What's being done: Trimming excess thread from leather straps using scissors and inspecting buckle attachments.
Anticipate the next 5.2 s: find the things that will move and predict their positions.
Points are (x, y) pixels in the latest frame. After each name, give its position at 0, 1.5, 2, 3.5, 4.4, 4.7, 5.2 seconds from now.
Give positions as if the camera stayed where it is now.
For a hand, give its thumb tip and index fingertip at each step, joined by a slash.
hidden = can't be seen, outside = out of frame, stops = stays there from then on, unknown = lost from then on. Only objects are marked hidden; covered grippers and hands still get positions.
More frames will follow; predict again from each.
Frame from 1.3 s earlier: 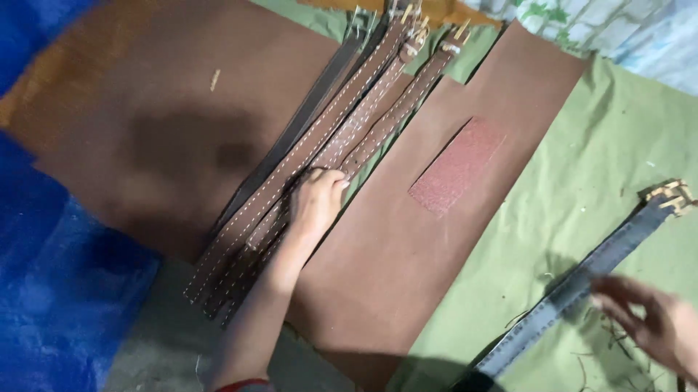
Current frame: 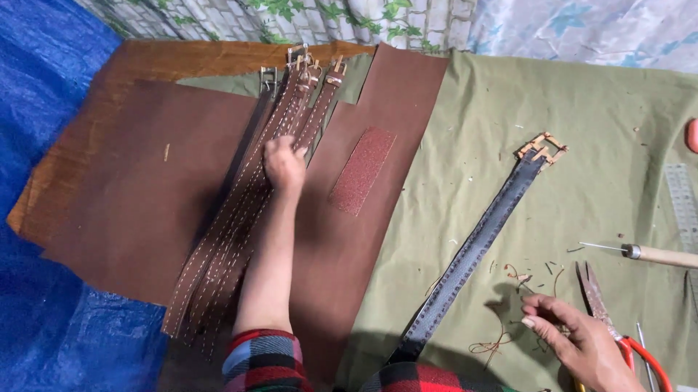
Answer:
black leather belt with wooden buckle: (477, 246) (477, 246) (477, 246) (477, 246) (461, 254) (456, 254) (396, 317)
sandpaper piece, red with tan backing: (363, 171) (483, 297) (508, 304) (547, 309) stops
left hand: (305, 149)/(297, 144) (482, 308)/(482, 305) (478, 306)/(460, 310) (400, 282)/(379, 284) (421, 335)/(405, 327) (411, 336)/(398, 325) (387, 254)/(379, 225)
right hand: (530, 325)/(526, 306) (513, 301)/(542, 270) (501, 308)/(538, 268) (565, 252)/(577, 242) (506, 164)/(520, 169) (504, 159)/(517, 161) (430, 247)/(449, 225)

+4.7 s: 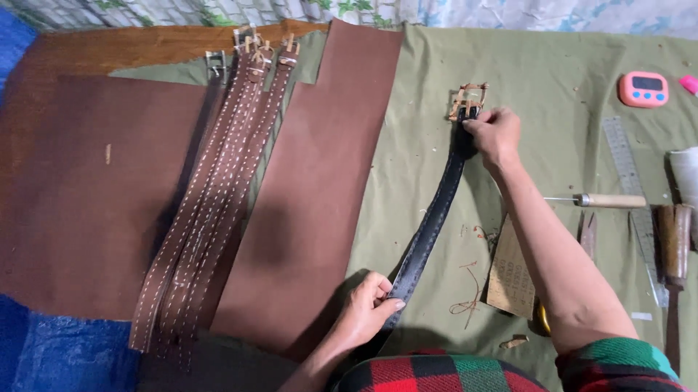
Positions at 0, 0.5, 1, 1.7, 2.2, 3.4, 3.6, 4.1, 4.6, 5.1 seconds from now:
black leather belt with wooden buckle: (432, 220) (385, 284) (384, 281) (382, 291) (378, 293) (272, 197) (203, 192) (199, 170) (207, 170) (191, 183)
left hand: (398, 305)/(385, 296) (371, 221)/(360, 192) (392, 215)/(388, 210) (406, 217)/(394, 224) (396, 210)/(398, 209) (271, 356)/(270, 352) (161, 329)/(171, 327) (147, 271)/(147, 269) (149, 272)/(150, 273) (135, 296)/(127, 294)
right hand: (467, 125)/(479, 125) (410, 212)/(426, 188) (409, 221)/(416, 200) (416, 222)/(418, 190) (413, 206)/(412, 205) (272, 43)/(280, 56) (236, 35)/(247, 42) (235, 53)/(241, 47) (238, 55)/(250, 44) (294, 119)/(284, 105)

